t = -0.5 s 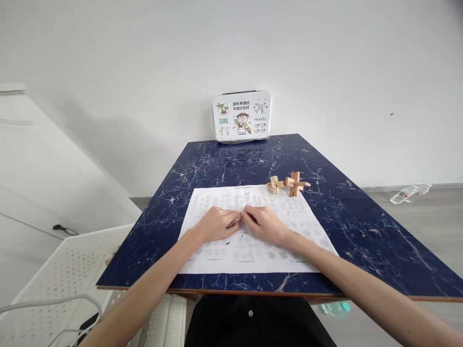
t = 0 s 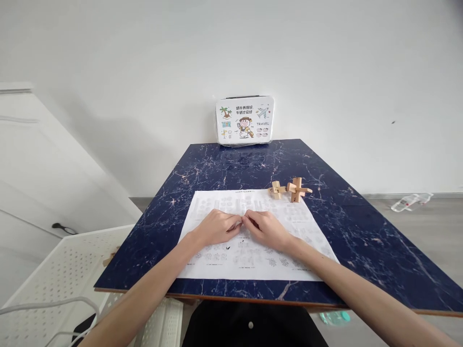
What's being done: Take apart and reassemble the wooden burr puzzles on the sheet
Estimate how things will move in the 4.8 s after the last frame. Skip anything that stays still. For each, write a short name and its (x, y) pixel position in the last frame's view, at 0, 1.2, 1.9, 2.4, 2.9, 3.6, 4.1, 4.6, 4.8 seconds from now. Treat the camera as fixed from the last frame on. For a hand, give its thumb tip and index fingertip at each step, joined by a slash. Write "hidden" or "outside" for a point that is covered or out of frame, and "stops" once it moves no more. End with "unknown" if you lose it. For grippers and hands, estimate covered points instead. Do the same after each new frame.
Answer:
brown wooden puzzle piece with closed slot: (298, 190) (298, 190) (294, 189) (296, 185) (262, 203) (248, 203) (245, 205) (241, 212) (242, 211)
brown wooden puzzle piece with C-shaped notch: (297, 190) (297, 190) (294, 193) (296, 189) (264, 205) (248, 205) (245, 207) (241, 215) (242, 215)
brown wooden puzzle piece with cross notch: (296, 189) (296, 189) (292, 189) (297, 187) (266, 203) (249, 203) (245, 203) (241, 207) (242, 207)
left hand: (238, 223)/(231, 231) (241, 224)/(243, 225) (240, 222)/(243, 222) (240, 222)/(243, 221) (241, 214)/(240, 206) (240, 208)/(237, 210) (239, 216)/(239, 193) (246, 232)/(245, 199) (248, 234)/(245, 201)
right hand: (244, 219)/(252, 228) (252, 211)/(261, 221) (296, 179)/(297, 176) (300, 173)/(295, 178) (267, 190)/(255, 193) (256, 199)/(249, 202) (254, 206)/(254, 213) (250, 213)/(247, 216) (250, 211)/(250, 216)

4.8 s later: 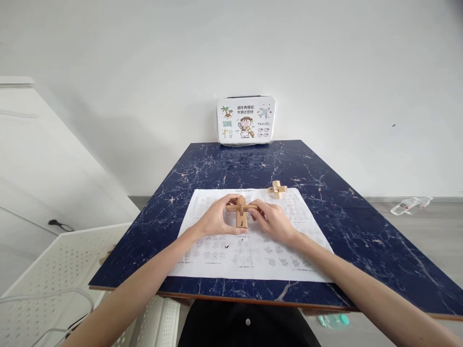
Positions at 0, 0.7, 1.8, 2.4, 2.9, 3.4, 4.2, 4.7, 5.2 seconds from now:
brown wooden puzzle piece with closed slot: (242, 209) (244, 211) (238, 201) (245, 203) (246, 202) (243, 201) (243, 199) (249, 198) (259, 215)
brown wooden puzzle piece with C-shaped notch: (242, 214) (245, 218) (238, 209) (244, 217) (238, 218) (234, 220) (233, 218) (231, 211) (228, 213)
brown wooden puzzle piece with cross notch: (242, 205) (244, 207) (248, 218) stops
left hand: (247, 232)/(245, 200) (249, 234)/(248, 198) (247, 223)/(239, 192) (250, 239)/(248, 203) (233, 197)/(227, 204) (243, 204)/(245, 214) (244, 202)/(246, 214) (238, 201)/(239, 212) (234, 204)/(230, 200)
right hand: (250, 210)/(250, 215) (248, 211)/(242, 198) (251, 209)/(248, 202) (252, 205)/(253, 207) (253, 206)/(253, 207) (251, 210)/(248, 203) (251, 208)/(247, 204) (260, 194)/(267, 206) (256, 201)/(271, 210)

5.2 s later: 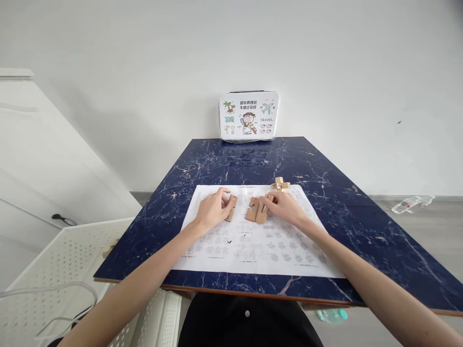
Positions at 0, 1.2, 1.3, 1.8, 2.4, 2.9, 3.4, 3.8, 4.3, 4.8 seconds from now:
pale wooden burr puzzle: (280, 184) (280, 184) (280, 184) (280, 184) (280, 184) (279, 185) (268, 188) (240, 205) stops
brown wooden puzzle piece with closed slot: (262, 211) hidden hidden (207, 192) stops
brown wooden puzzle piece with C-shaped notch: (231, 208) (190, 199) (194, 202) stops
left hand: (236, 200)/(232, 195) (223, 196)/(219, 187) (228, 198)/(227, 190) (240, 215)/(243, 214) (241, 216)/(244, 216) (240, 216)/(244, 217) (241, 215)/(243, 215) (250, 222)/(245, 192) (248, 217)/(249, 195) (249, 222)/(249, 195)
right hand: (259, 197)/(273, 206) (251, 211)/(247, 210) (251, 211)/(247, 211) (251, 212)/(248, 215) (251, 212)/(247, 215) (264, 195)/(265, 184) (262, 196)/(261, 193) (249, 218)/(244, 216) (250, 209)/(247, 201) (250, 208)/(248, 203)

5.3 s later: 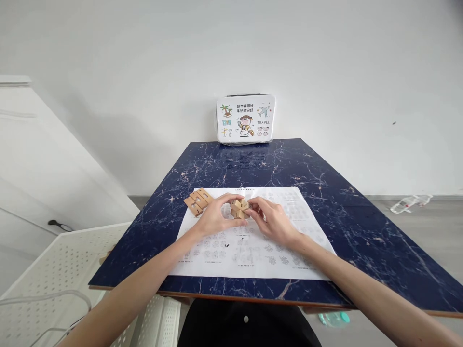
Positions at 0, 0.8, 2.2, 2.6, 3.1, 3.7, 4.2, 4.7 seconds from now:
pale wooden burr puzzle: (239, 208) (240, 210) (247, 199) (242, 203) (237, 208) (243, 213) (233, 201) (233, 202)
left hand: (248, 224)/(246, 199) (241, 211)/(248, 201) (235, 210)/(224, 203) (245, 219)/(240, 188) (245, 218)/(242, 196) (246, 222)/(253, 205) (238, 208)/(231, 189) (238, 207)/(232, 194)
right hand: (248, 210)/(247, 208) (249, 211)/(246, 207) (255, 197)/(256, 200) (251, 201)/(251, 205) (246, 205)/(247, 211) (248, 203)/(258, 215) (251, 203)/(256, 204) (249, 209)/(249, 205)

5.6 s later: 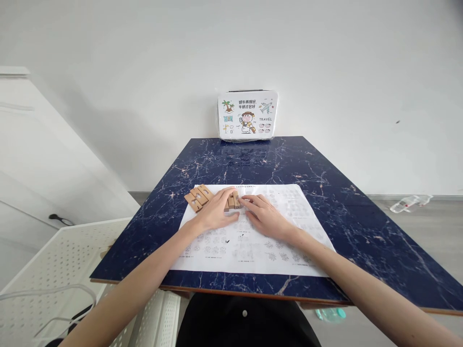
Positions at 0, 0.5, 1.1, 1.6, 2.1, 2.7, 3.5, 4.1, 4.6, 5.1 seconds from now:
pale wooden burr puzzle: (233, 200) (228, 195) (217, 192) stops
brown wooden puzzle piece with closed slot: (205, 193) (205, 193) (205, 193) (205, 193) (205, 193) (205, 193) (199, 194) (198, 202) (239, 220) (242, 226)
brown wooden puzzle piece with C-shaped notch: (192, 202) (192, 202) (192, 202) (192, 202) (192, 202) (192, 202) hidden hidden (221, 232) (220, 233)
brown wooden puzzle piece with cross notch: (200, 197) (200, 197) (200, 197) (200, 197) (200, 197) (200, 197) (192, 199) (190, 207) (227, 226) (232, 232)
left hand: (239, 212)/(239, 190) (236, 198)/(233, 187) (228, 195)/(227, 189) (246, 219)/(243, 221) (246, 219)/(243, 222) (223, 213)/(218, 218) (205, 205)/(194, 188) (200, 212)/(189, 195) (237, 241)/(228, 208) (221, 249)/(212, 215)
right hand: (248, 212)/(234, 200) (247, 212)/(236, 200) (247, 212)/(238, 204) (251, 217)/(245, 220) (252, 217)/(246, 221) (249, 215)/(241, 218) (250, 214)/(242, 217) (251, 214)/(243, 217) (250, 213)/(242, 217) (242, 224)/(238, 214)

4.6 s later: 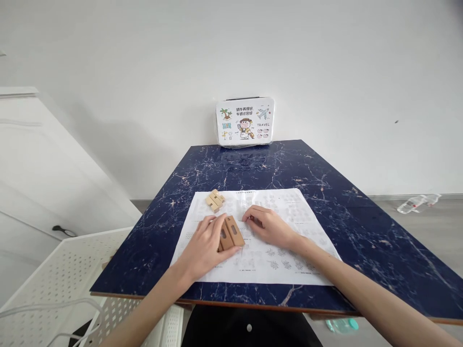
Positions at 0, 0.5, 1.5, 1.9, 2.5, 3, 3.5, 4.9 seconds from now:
brown wooden puzzle piece with closed slot: (234, 231) (242, 236) (242, 233) (241, 228) (247, 213) (245, 218) (245, 221) (237, 241)
brown wooden puzzle piece with C-shaped notch: (219, 243) (219, 242) (210, 238) (213, 234) (229, 221) (230, 231) (229, 234) (233, 240)
brown wooden puzzle piece with cross notch: (226, 235) (232, 243) stops
left hand: (238, 249)/(229, 216) (223, 258)/(213, 223) (211, 244)/(206, 236) (207, 240)/(206, 243) (219, 227)/(219, 249) (224, 237)/(230, 250) (223, 237)/(228, 251) (232, 241)/(231, 257)
right hand: (251, 220)/(243, 224) (243, 231)/(239, 222) (242, 253)/(236, 219) (240, 247)/(236, 216) (258, 224)/(240, 204) (254, 233)/(236, 206) (255, 239)/(236, 210) (255, 268)/(228, 220)

